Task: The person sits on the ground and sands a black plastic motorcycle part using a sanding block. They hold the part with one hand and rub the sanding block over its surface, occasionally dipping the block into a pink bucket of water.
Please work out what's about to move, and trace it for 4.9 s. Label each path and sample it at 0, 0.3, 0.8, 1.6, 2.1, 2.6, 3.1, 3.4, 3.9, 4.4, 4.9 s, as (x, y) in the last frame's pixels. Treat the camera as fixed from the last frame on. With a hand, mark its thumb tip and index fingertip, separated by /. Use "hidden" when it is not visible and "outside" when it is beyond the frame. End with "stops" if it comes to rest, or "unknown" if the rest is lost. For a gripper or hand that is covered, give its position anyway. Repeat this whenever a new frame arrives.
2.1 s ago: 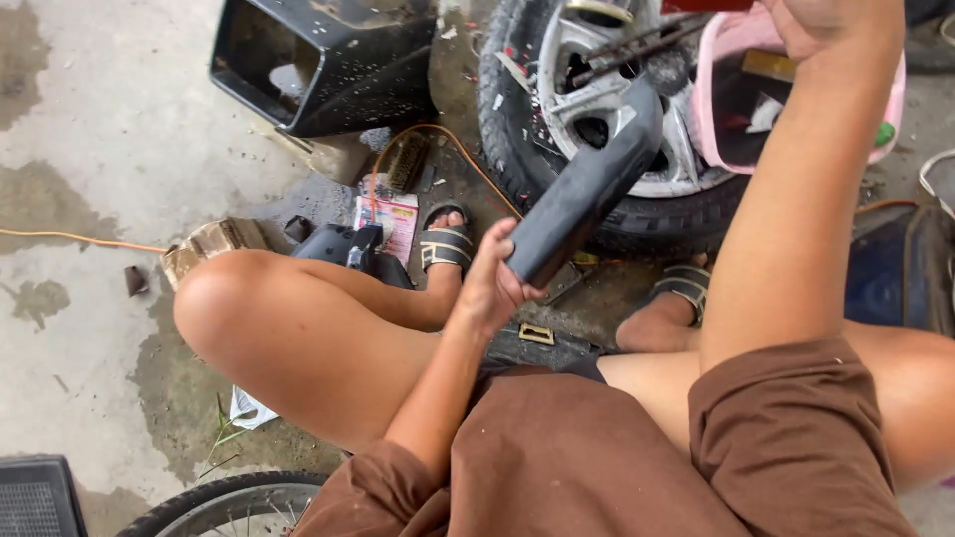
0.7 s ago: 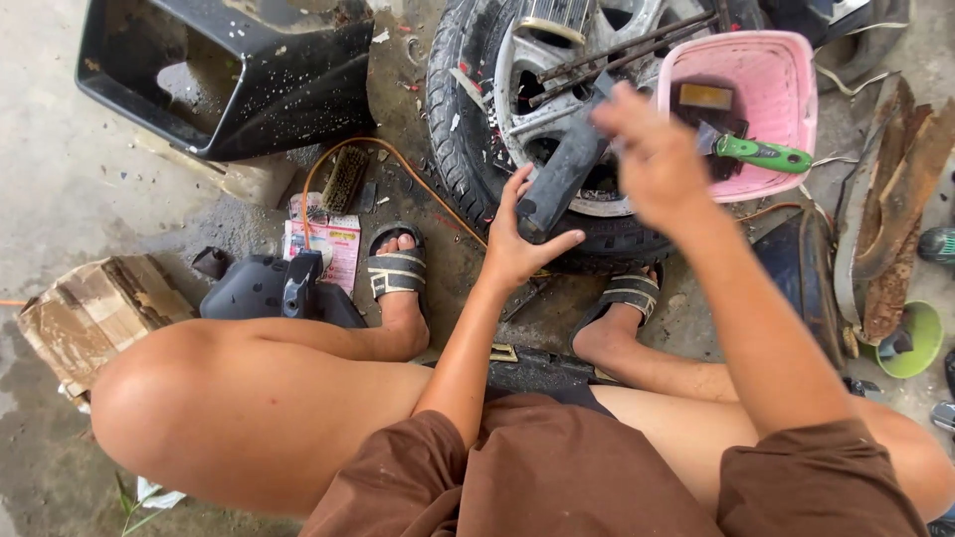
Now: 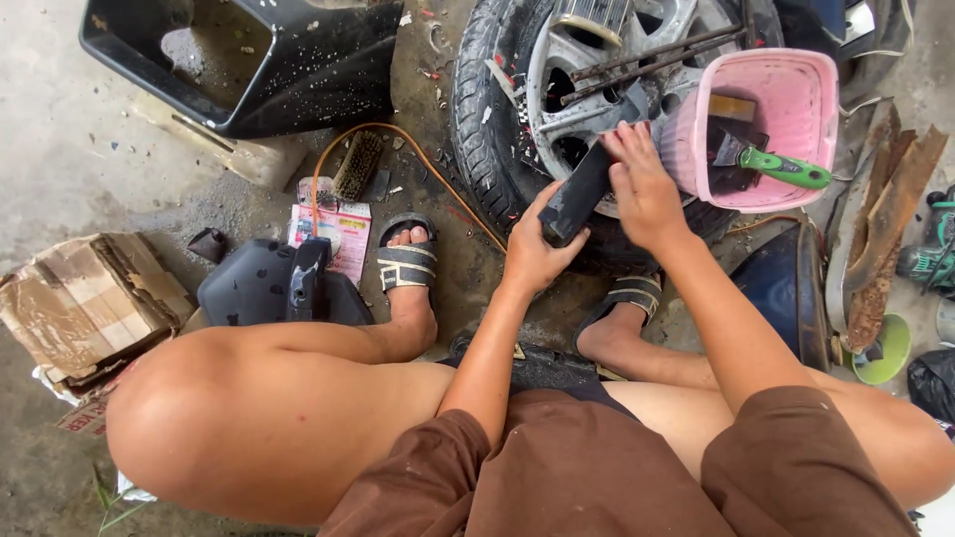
long black plastic motorcycle part: (595, 170) (589, 171) (592, 162) (591, 163) (597, 159) (599, 154) (599, 157) (601, 157) (595, 149) (588, 157) (588, 165)
red sandpaper sanding pad: (633, 140) (627, 132) (600, 153) (597, 156) (584, 171) (567, 183) (561, 182) (562, 194) (554, 180) (584, 140) (588, 140)
left hand: (585, 227)/(561, 174) (579, 228)/(560, 178) (581, 230)/(557, 177) (587, 226)/(558, 181) (582, 230)/(557, 184) (580, 223)/(557, 207) (582, 223)/(554, 206) (584, 229)/(554, 201) (577, 227)/(556, 207) (577, 228)/(547, 192) (581, 229)/(556, 205)
right hand: (602, 175)/(586, 147) (592, 174)/(575, 149) (585, 199)/(567, 175) (577, 200)/(557, 177) (584, 204)/(560, 185) (578, 193)/(551, 182) (572, 200)/(549, 181) (570, 210)/(545, 189) (560, 211)/(543, 192) (570, 191)/(552, 168) (572, 180)/(552, 164)

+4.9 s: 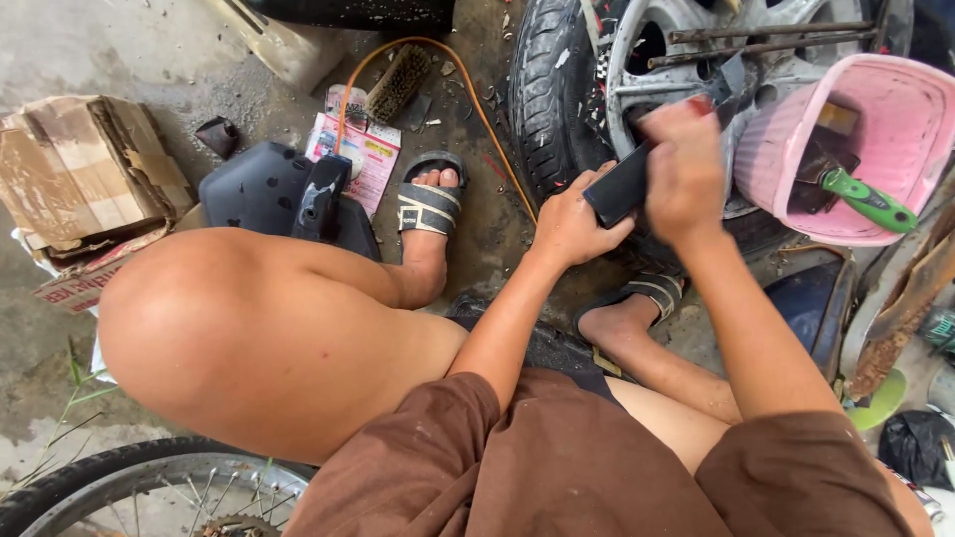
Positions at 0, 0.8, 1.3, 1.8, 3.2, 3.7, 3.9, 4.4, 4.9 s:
long black plastic motorcycle part: (664, 146) (678, 145) (680, 152) (677, 159) (678, 159) (681, 149) (669, 164) (667, 172) (675, 161)
red sandpaper sanding pad: (679, 118) (662, 147) (653, 166) (690, 142) (619, 197) (640, 173) (687, 144) (693, 141) (691, 136)
left hand: (635, 217)/(612, 182) (635, 223)/(623, 159) stops
right hand: (647, 160)/(627, 135) (654, 186)/(640, 159) (657, 202)/(646, 172) (672, 188)/(652, 160) (637, 219)/(620, 190) (648, 202)/(635, 170) (655, 201)/(642, 176) (658, 184)/(650, 150) (668, 182)/(662, 146)

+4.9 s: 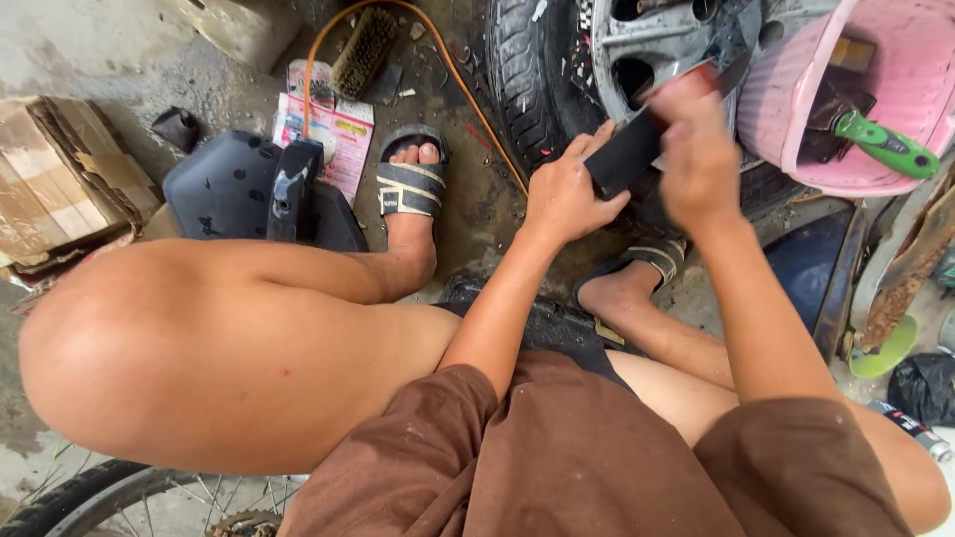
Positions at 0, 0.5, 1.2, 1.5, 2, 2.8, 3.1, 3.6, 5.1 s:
long black plastic motorcycle part: (666, 116) (667, 109) (659, 125) (672, 127) (679, 139) (670, 142) (674, 138) (670, 143) (692, 127)
red sandpaper sanding pad: (680, 88) (624, 130) (690, 90) (676, 117) (721, 96) (705, 115) (703, 118) (712, 109) (652, 149)
left hand: (625, 192)/(609, 126) (614, 187)/(608, 121) (644, 183)/(610, 121) (640, 189)/(622, 135) (643, 203)/(625, 139) (637, 199)/(621, 143) (630, 201)/(616, 152) (637, 198)/(621, 137) (632, 202)/(619, 151)
right hand: (658, 143)/(649, 102) (646, 156)/(621, 127) (684, 111)/(679, 81) (654, 149)/(652, 118) (650, 151)/(634, 109) (649, 158)/(638, 115) (644, 174)/(628, 132) (660, 153)/(646, 112) (641, 182)/(623, 151)

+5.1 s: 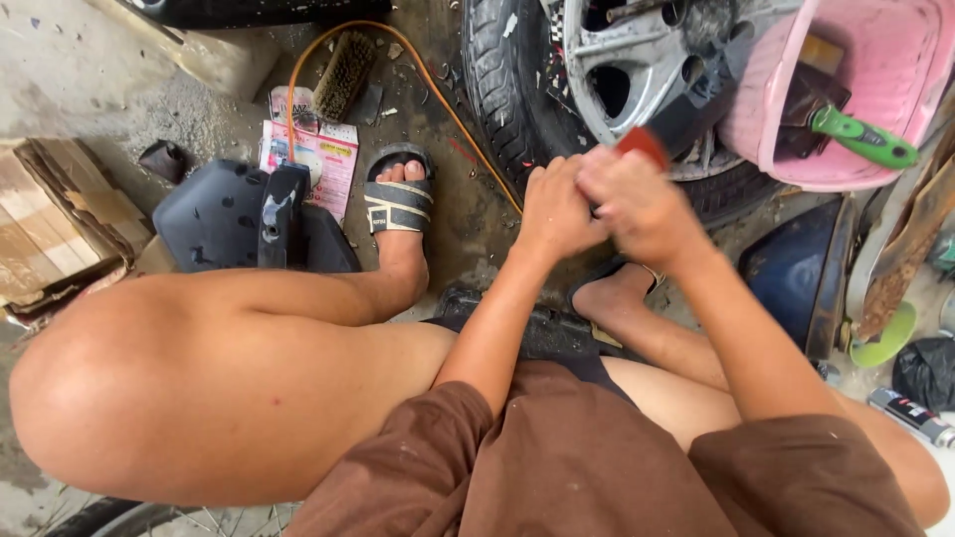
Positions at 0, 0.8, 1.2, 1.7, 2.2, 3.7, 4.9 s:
long black plastic motorcycle part: (671, 131) (673, 130) (653, 146) (662, 145) (659, 145) (652, 151) (674, 121)
red sandpaper sanding pad: (631, 157) (633, 158) (699, 108) (711, 108) (676, 123) (692, 115) (642, 138)
right hand: (623, 190)/(604, 159) (623, 183)/(606, 148) (656, 138)/(651, 95) (661, 141)/(648, 106) (646, 156)/(631, 119) (643, 160)/(625, 124) (610, 186)/(589, 155)

